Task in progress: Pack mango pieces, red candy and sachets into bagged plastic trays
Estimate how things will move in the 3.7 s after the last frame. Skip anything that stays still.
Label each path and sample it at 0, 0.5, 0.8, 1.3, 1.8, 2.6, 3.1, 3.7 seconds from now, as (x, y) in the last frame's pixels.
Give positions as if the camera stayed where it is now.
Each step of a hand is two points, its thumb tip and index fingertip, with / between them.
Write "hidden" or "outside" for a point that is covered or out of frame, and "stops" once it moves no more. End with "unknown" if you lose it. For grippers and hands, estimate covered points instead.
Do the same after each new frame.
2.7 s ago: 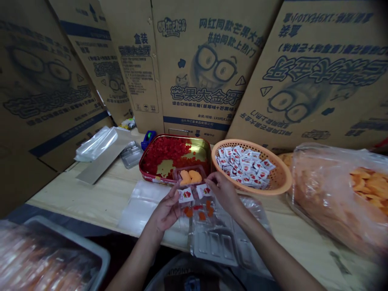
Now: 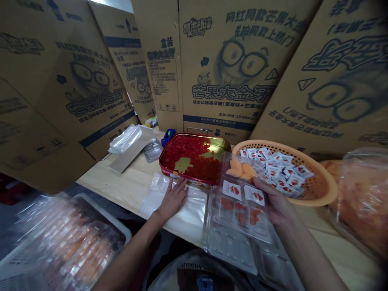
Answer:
clear plastic compartment tray: (242, 196) (244, 195) (244, 193) (247, 194) (242, 165) (208, 154) (208, 155) (197, 164)
small white and red sachet: (255, 196) (257, 195) (257, 193) (260, 195) (254, 172) (216, 160) (216, 161) (205, 168)
clear plastic tray lid: (242, 196) (245, 195) (245, 193) (247, 194) (243, 165) (208, 154) (208, 154) (197, 162)
left hand: (188, 198)/(188, 197) (180, 190)/(178, 186) unknown
right hand: (250, 182)/(247, 175) (254, 180)/(252, 175) (255, 179)/(253, 174) (258, 181)/(257, 175) (263, 160)/(262, 155) (224, 150)/(227, 144) (223, 151)/(226, 144) (207, 156)/(209, 148)

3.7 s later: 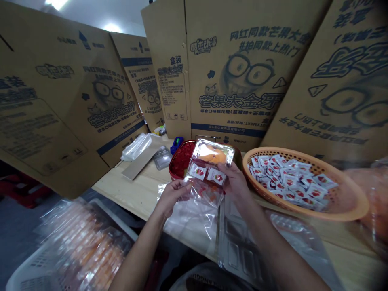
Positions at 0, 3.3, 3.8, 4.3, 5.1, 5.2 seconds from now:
clear plastic compartment tray: (297, 251) (297, 251) (302, 269) (322, 281) (355, 283) (358, 283)
right hand: (218, 164)/(219, 157) (286, 222)/(277, 212) (289, 221)/(281, 213) (310, 226)/(298, 216) outside outside

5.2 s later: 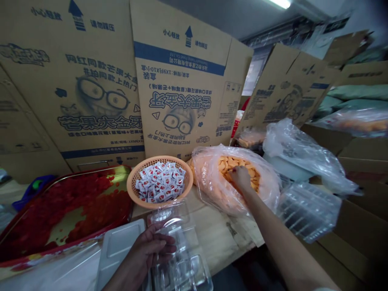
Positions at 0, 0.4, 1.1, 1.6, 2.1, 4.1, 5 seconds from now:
clear plastic compartment tray: (177, 249) (168, 249) (169, 252) (172, 255) (173, 260) (107, 252) (98, 242)
orange mango piece: hidden (190, 185) (166, 212) (169, 220) (172, 219) (95, 231) (81, 226)
orange mango piece: hidden hidden hidden hidden hidden (112, 222) (95, 216)
left hand: (166, 242)/(166, 226) (178, 236)/(173, 218) (172, 237)/(167, 219) (171, 244)/(165, 223) (163, 248)/(162, 227) (92, 273)/(95, 237) (82, 263)/(85, 232)
right hand: (231, 170)/(231, 171) (196, 183)/(200, 182) (191, 200)/(190, 197) (204, 198)/(201, 198) (224, 190)/(218, 185) (159, 199)/(157, 185) (101, 212)/(112, 208)

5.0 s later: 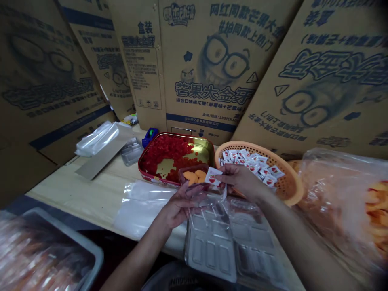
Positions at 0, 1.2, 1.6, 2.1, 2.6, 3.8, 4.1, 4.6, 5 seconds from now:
clear plastic compartment tray: (202, 196) (191, 194) (185, 190) (160, 185) (148, 181) (146, 179) stops
orange mango piece: (191, 177) (179, 175) (172, 173) (147, 172) (135, 170) (133, 169) stops
orange mango piece: (201, 175) (190, 174) (183, 171) (157, 168) (145, 166) (142, 165) stops
small white and red sachet: (213, 176) (181, 193) (175, 192) (151, 187) (138, 183) (137, 181) stops
small white and red sachet: hidden (199, 184) (192, 182) (166, 179) (153, 175) (151, 174) stops
small orange gummy candies: hidden hidden hidden hidden hidden (159, 185) (154, 188) (142, 195) (140, 197)
left hand: (194, 205)/(192, 183) (182, 206)/(182, 178) (175, 204)/(173, 174) (151, 197)/(149, 175) (137, 191)/(135, 172) stops
right hand: (214, 176)/(219, 177) (226, 171)/(231, 174) (200, 176)/(201, 171) (194, 171)/(192, 170) (193, 177)/(195, 175) (185, 171)/(188, 171) (147, 186)/(150, 185) (139, 192)/(136, 191) (138, 189)/(137, 188)

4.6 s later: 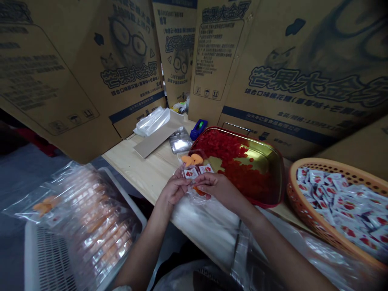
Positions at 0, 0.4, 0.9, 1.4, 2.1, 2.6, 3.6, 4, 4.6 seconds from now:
clear plastic compartment tray: (198, 175) (199, 174) (198, 176) (191, 173) (193, 174) (193, 176) (207, 183) (214, 187) (214, 192)
orange mango piece: (187, 161) (188, 161) (187, 161) (179, 159) (181, 160) (181, 161) (196, 166) (204, 167) hidden
orange mango piece: (197, 159) (198, 159) (197, 159) (189, 157) (191, 158) (190, 159) (207, 166) (215, 168) hidden
small white and red sachet: (190, 174) (190, 174) (189, 173) (182, 172) (184, 174) (183, 174) (197, 180) (204, 183) (205, 187)
small white and red sachet: (206, 169) (206, 168) (204, 168) (198, 168) (199, 169) (199, 169) (215, 179) (223, 183) (222, 188)
small orange gummy candies: (201, 192) (197, 193) (196, 195) (197, 189) (198, 190) (198, 192) (212, 200) (218, 205) (218, 211)
small red gummy candy: hidden hidden hidden hidden hidden hidden (212, 196) (218, 200) (219, 207)
clear plastic tray lid: (261, 263) (261, 263) (261, 263) (261, 263) (261, 263) (261, 263) (266, 265) (280, 267) (213, 192)
left hand: (192, 183)/(189, 163) (192, 183)/(189, 162) (191, 182)/(188, 162) (183, 179)/(180, 163) (184, 181)/(180, 163) (184, 182)/(181, 164) (196, 188)/(195, 169) (201, 189)/(201, 171) (205, 188)/(203, 176)
right hand: (198, 188)/(194, 185) (195, 184)/(194, 182) (199, 183)/(201, 183) (222, 162)/(219, 163) (207, 161)/(207, 158) (208, 166)/(205, 164) (279, 219)/(269, 211) (296, 207)/(281, 207) (199, 153)/(201, 155)

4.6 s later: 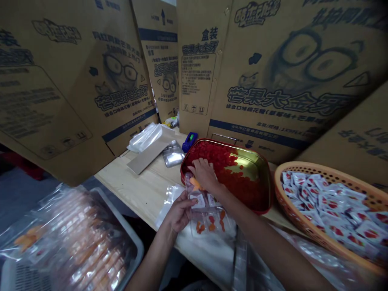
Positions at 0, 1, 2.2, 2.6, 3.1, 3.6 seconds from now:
clear plastic compartment tray: (206, 204) (298, 255) (286, 179) (283, 175) (265, 180) (258, 189)
orange mango piece: hidden (282, 202) (317, 160) (313, 158) (288, 164) (273, 164)
orange mango piece: hidden (305, 215) (332, 176) (325, 173) (304, 176) (291, 178)
small white and red sachet: (197, 200) (276, 230) (283, 162) (277, 159) (255, 170) (249, 180)
small white and red sachet: (213, 199) (320, 255) (301, 189) (290, 185) (275, 192) (273, 202)
small orange gummy candies: (211, 224) (299, 286) (266, 188) (257, 183) (244, 198) (243, 209)
small red gummy candy: (212, 219) (299, 276) hidden hidden hidden hidden
clear plastic tray lid: (206, 204) (317, 270) (327, 193) (344, 196) (321, 203) (319, 219)
clear plastic bag: (199, 231) (204, 232) (214, 240) (217, 242) (222, 252) (223, 251)
left hand: (197, 201)/(195, 189) (205, 205)/(202, 201) (209, 217)/(202, 218) (211, 221)/(201, 217) (211, 217)/(207, 215) (212, 216)/(209, 214)
right hand: (190, 166)/(192, 167) (312, 231)/(302, 229) (317, 181)/(312, 174) (311, 179)/(308, 173) (293, 186)/(293, 180) (288, 191)/(281, 181)

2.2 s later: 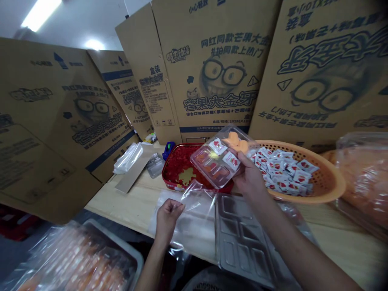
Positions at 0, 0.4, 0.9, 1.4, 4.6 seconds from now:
clear plastic compartment tray: (222, 157) (216, 155) (207, 162) (205, 170) outside
orange mango piece: (233, 139) (226, 139) (216, 146) (208, 150) outside
orange mango piece: (242, 146) (235, 146) (226, 151) (220, 155) outside
small white and red sachet: (218, 146) (210, 146) (200, 157) (198, 166) hidden
small white and red sachet: (232, 161) (222, 160) (215, 168) (215, 175) hidden
small orange gummy candies: (213, 167) (204, 166) (198, 179) (198, 187) hidden
clear plastic tray lid: (222, 157) (216, 155) (207, 162) (205, 170) outside
clear plastic bag: (189, 220) (190, 220) (192, 224) (189, 221) outside
left hand: (183, 204)/(180, 208) (184, 205)/(178, 206) (181, 202)/(181, 203) (179, 199)/(180, 200) outside
right hand: (237, 152)/(234, 149) (229, 152)/(228, 149) (221, 160)/(223, 156) (219, 164)/(218, 159) unknown

